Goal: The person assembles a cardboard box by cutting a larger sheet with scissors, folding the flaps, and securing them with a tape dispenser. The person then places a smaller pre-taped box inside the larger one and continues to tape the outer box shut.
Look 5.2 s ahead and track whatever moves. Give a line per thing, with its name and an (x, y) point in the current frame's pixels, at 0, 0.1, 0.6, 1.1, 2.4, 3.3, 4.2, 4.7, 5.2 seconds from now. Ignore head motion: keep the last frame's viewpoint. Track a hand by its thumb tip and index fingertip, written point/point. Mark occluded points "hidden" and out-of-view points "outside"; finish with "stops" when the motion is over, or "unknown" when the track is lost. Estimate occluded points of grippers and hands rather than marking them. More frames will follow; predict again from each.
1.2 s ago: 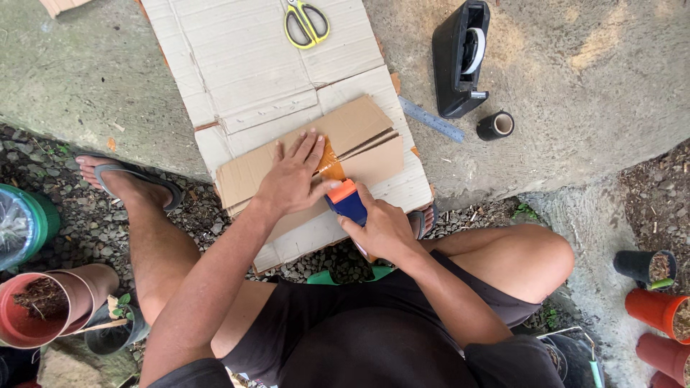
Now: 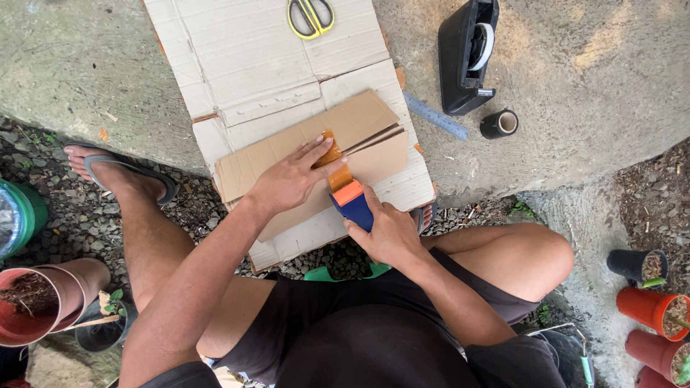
blue and orange handheld tape dispenser with brown tape: (354, 208) (354, 207) (355, 208) (375, 210) (400, 268) (395, 262) (400, 250) (385, 237) (381, 192)
left hand: (312, 176)/(341, 158) (313, 176)/(344, 161) (338, 185)/(347, 159) (329, 177)/(353, 158) (340, 185)/(322, 133) (343, 181)/(313, 127) (363, 251)/(381, 242) (361, 201)/(366, 197) (338, 123)/(333, 121)
right hand: (349, 224)/(369, 180) (349, 224)/(369, 180) (352, 223)/(372, 183) (344, 197)/(356, 197) (391, 254)/(379, 237) (418, 254)/(393, 237) (386, 282)/(414, 231) (373, 263)/(404, 213) (370, 220)/(396, 178)

